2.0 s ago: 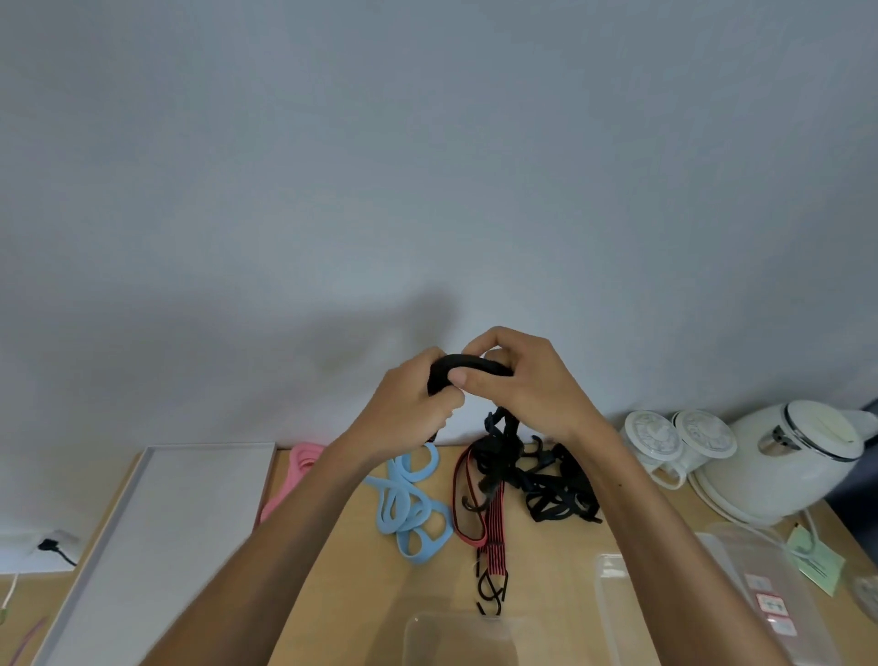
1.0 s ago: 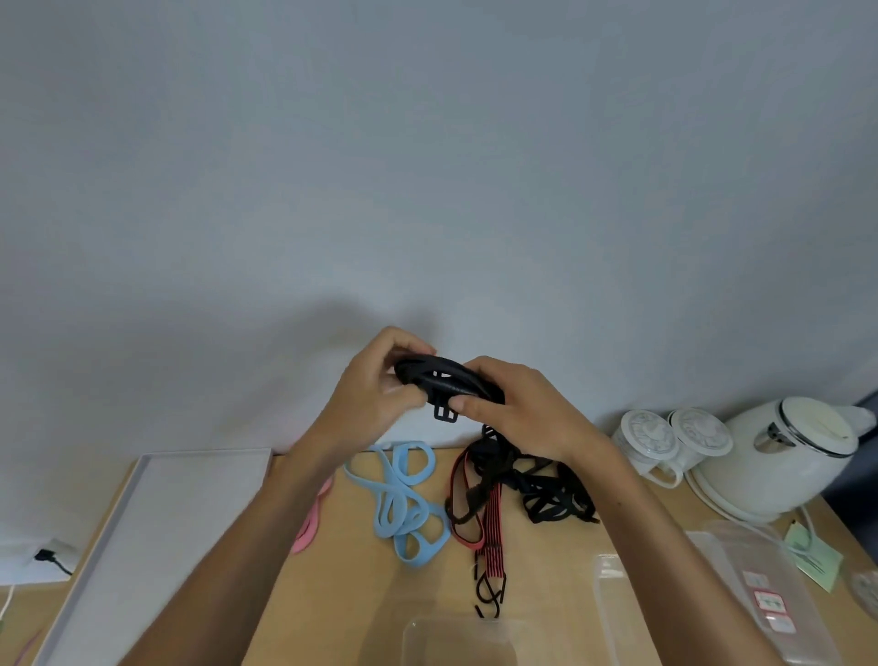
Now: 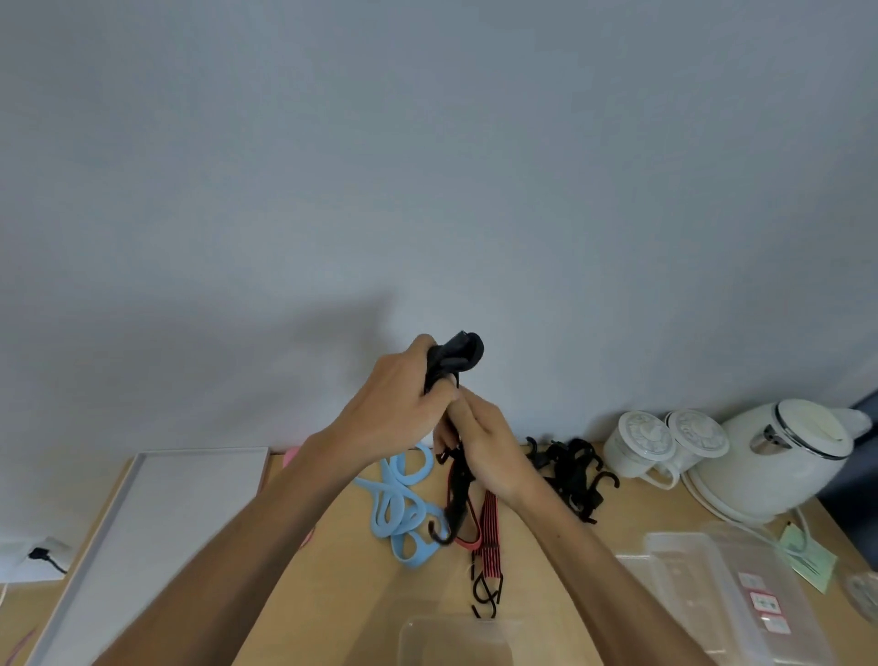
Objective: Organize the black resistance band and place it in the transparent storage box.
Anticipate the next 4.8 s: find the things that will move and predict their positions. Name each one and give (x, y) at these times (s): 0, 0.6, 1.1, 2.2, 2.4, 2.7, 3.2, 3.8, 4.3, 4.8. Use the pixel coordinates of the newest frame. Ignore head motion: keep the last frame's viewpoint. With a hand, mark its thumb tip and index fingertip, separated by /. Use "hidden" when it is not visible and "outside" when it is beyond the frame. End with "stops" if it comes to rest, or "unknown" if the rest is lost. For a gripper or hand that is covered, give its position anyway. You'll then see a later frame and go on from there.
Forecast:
black resistance band with hooks: (451, 368) (444, 411) (480, 428) (467, 436) (483, 441) (494, 434) (473, 394) (442, 421) (428, 415) (437, 421)
left hand: (449, 375)/(442, 375) (416, 405)/(422, 406) (458, 441)/(451, 443) (424, 442)/(432, 444) (448, 461)/(441, 473) (489, 456)/(480, 442) (471, 393)/(476, 370) (440, 406)/(444, 385) (421, 396)/(419, 400) (426, 406)/(422, 422)
right hand: (446, 386)/(441, 430) (460, 462)/(445, 446) (468, 386)/(451, 372) (447, 410)/(448, 416) (457, 413)/(450, 412) (474, 397)/(460, 406) (469, 408)/(462, 425) (440, 466)/(434, 474) (459, 425)/(456, 434) (439, 417)/(446, 414)

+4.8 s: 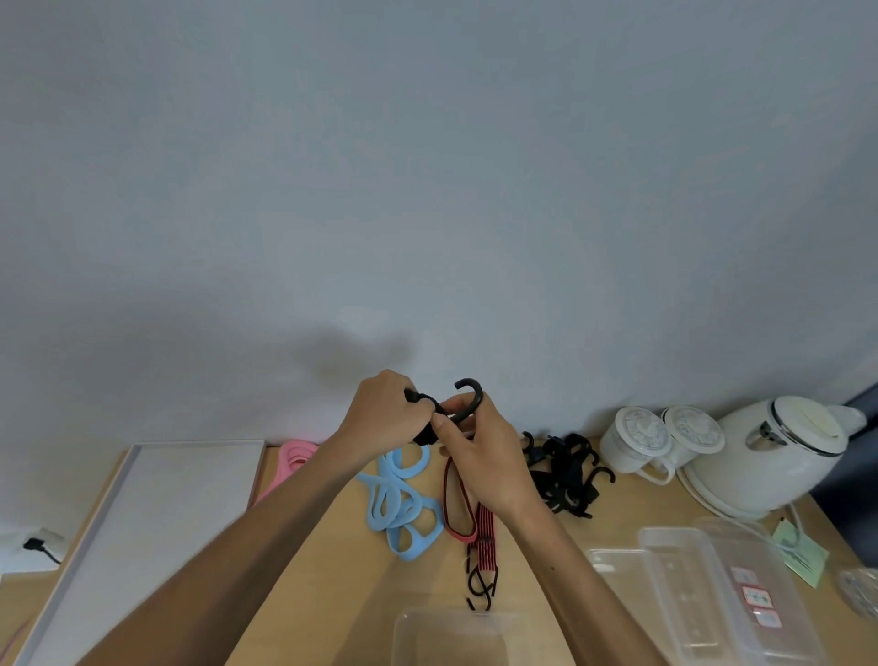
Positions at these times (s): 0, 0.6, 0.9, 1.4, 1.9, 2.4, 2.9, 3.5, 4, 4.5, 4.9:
black resistance band with hooks: (434, 415) (444, 400) (451, 390) (444, 380) (445, 381) (427, 373) (433, 375) (452, 364) (430, 365) (413, 368) (429, 389)
left hand: (422, 399)/(418, 415) (442, 398)/(429, 409) (445, 384)/(452, 402) (450, 384)/(438, 378) (450, 394)/(448, 380) (420, 393)/(432, 362) (438, 394)/(443, 359) (430, 362)/(453, 360) (438, 348)/(435, 376) (395, 346)/(410, 364) (417, 367)/(434, 383)
right hand: (436, 411)/(442, 408) (482, 387)/(461, 401) (481, 384)/(458, 392) (487, 380)/(493, 383) (482, 371)/(471, 369) (485, 371)/(472, 375) (461, 379)/(451, 378) (467, 369)/(454, 371) (450, 370)/(443, 345) (448, 377)/(445, 343) (451, 390)/(437, 350)

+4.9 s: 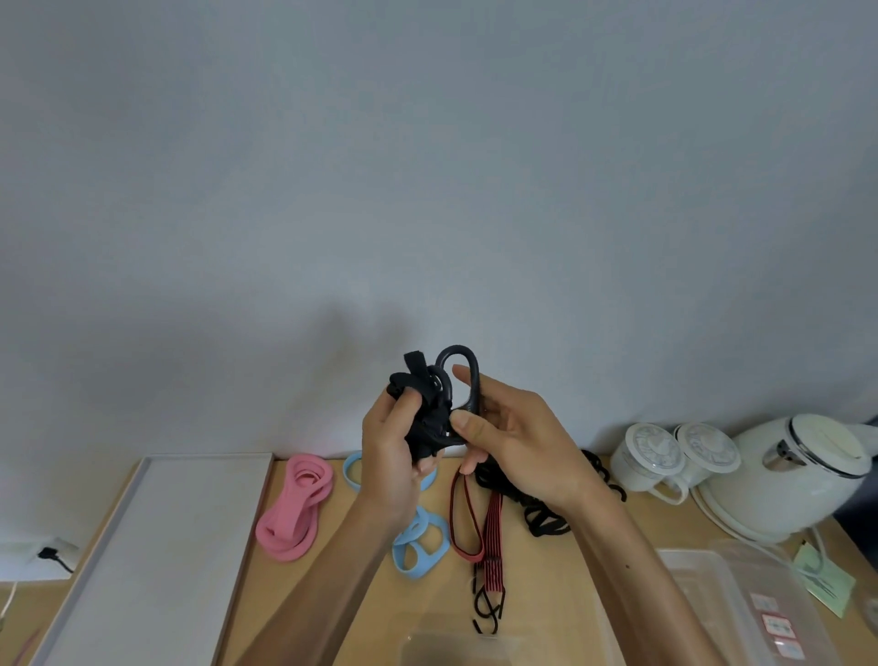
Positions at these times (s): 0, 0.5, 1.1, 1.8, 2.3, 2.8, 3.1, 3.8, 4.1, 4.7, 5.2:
black resistance band with hooks: (432, 408) (446, 424) (452, 430) (456, 433) (448, 442) (439, 447) (442, 467) (436, 522) (438, 522) (435, 550) (442, 605)
left hand: (420, 385)/(436, 402) (436, 405)/(451, 422) (443, 411)/(461, 430) (449, 413)/(456, 440) (430, 406)/(456, 434) (428, 416)/(462, 438) (435, 438)/(445, 448) (442, 485)/(459, 497) (448, 484)/(462, 486) (442, 492)/(448, 501) (440, 607)/(442, 569)
right hand: (454, 409)/(440, 368) (460, 429)/(438, 410) (464, 444)/(443, 436) (462, 447)/(454, 394) (454, 462)/(442, 410) (439, 466)/(433, 420) (443, 484)/(429, 457) (443, 537)/(439, 530) (444, 533)/(441, 531) (438, 552)/(432, 518) (445, 627)/(449, 572)

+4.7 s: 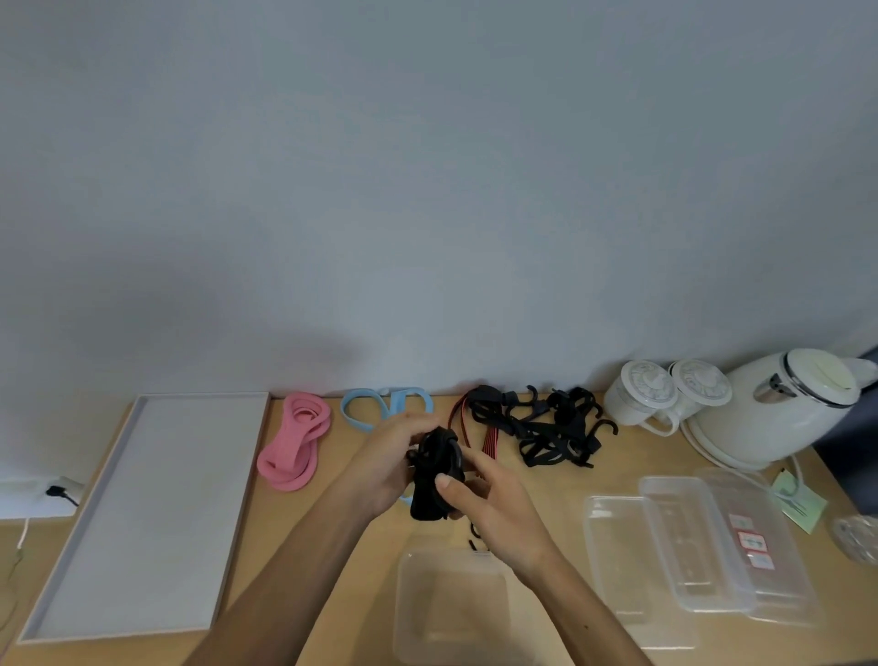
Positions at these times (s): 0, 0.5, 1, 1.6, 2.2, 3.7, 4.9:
black resistance band with hooks: (435, 472) (442, 523) (438, 598) (428, 595) stops
black resistance band with hooks: (528, 423) (528, 423) (528, 423) (528, 423) (528, 423) (534, 399) (533, 357)
left hand: (441, 421)/(447, 429) (440, 525)/(441, 492) (424, 601)/(430, 601) (414, 599)/(405, 585) (419, 594)/(405, 582) (509, 414)/(517, 365) (497, 324)/(512, 294)
right hand: (437, 474)/(431, 444) (445, 543)/(448, 495) (417, 628)/(434, 574) (408, 624)/(424, 572) (413, 626)/(428, 562) (537, 371)/(536, 377) (531, 322)/(523, 324)

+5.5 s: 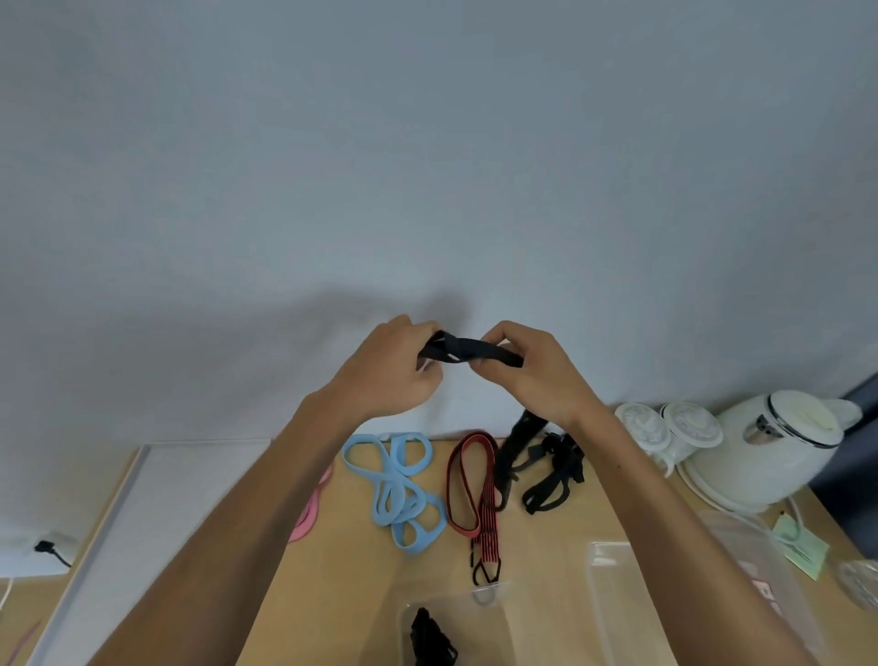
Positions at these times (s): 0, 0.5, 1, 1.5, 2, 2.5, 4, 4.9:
black resistance band with hooks: (473, 352) (459, 373) (450, 384) (444, 395) (436, 375) (427, 393) (425, 412) (432, 382)
left hand: (432, 361)/(434, 358) (411, 363)/(406, 362) (413, 389)/(429, 387) (407, 402)/(411, 415) (414, 393)/(408, 403) (388, 403)/(414, 398) (410, 433)/(431, 388) (405, 389)/(411, 373)
right hand: (474, 357)/(475, 360) (474, 379)/(485, 393) (459, 393)/(455, 391) (463, 399)/(455, 404) (459, 363)/(435, 361) (453, 388)/(435, 370) (448, 432)/(428, 408) (400, 453)/(413, 472)

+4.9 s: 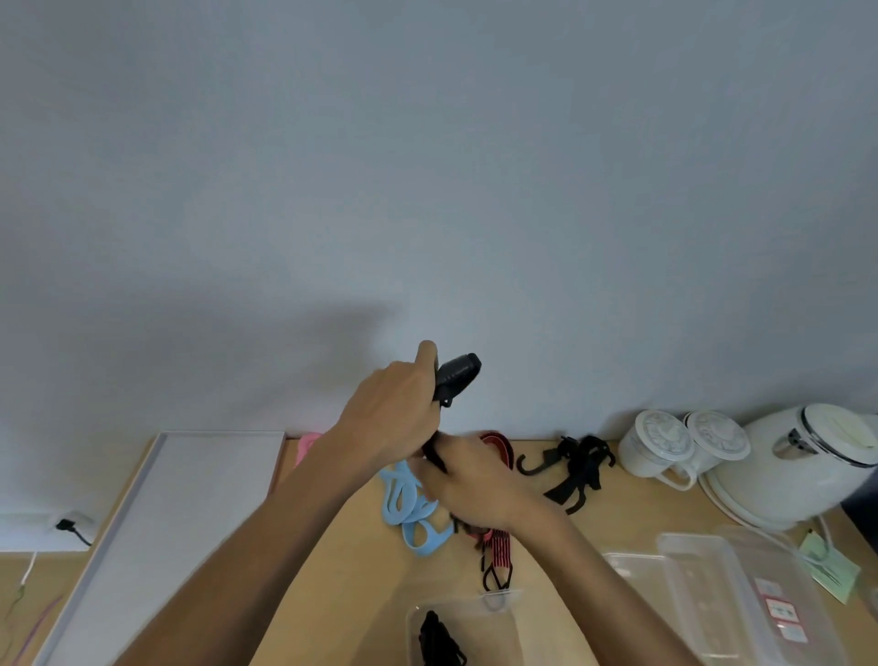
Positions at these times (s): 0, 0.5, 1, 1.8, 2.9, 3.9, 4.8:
black resistance band with hooks: (450, 384) (465, 440) (464, 405) (485, 453) (463, 427) (447, 438) (460, 426)
left hand: (421, 390)/(428, 375) (437, 459)/(429, 460) (440, 409)/(441, 385) (444, 461)/(450, 472) (496, 442)/(449, 405) (456, 423)/(426, 424) (441, 412)/(462, 425)
right hand: (414, 456)/(427, 476) (482, 399)/(453, 393) (427, 473)/(443, 483) (469, 406)/(441, 397) (466, 444)/(454, 454) (456, 453)/(447, 438) (478, 413)/(478, 408)

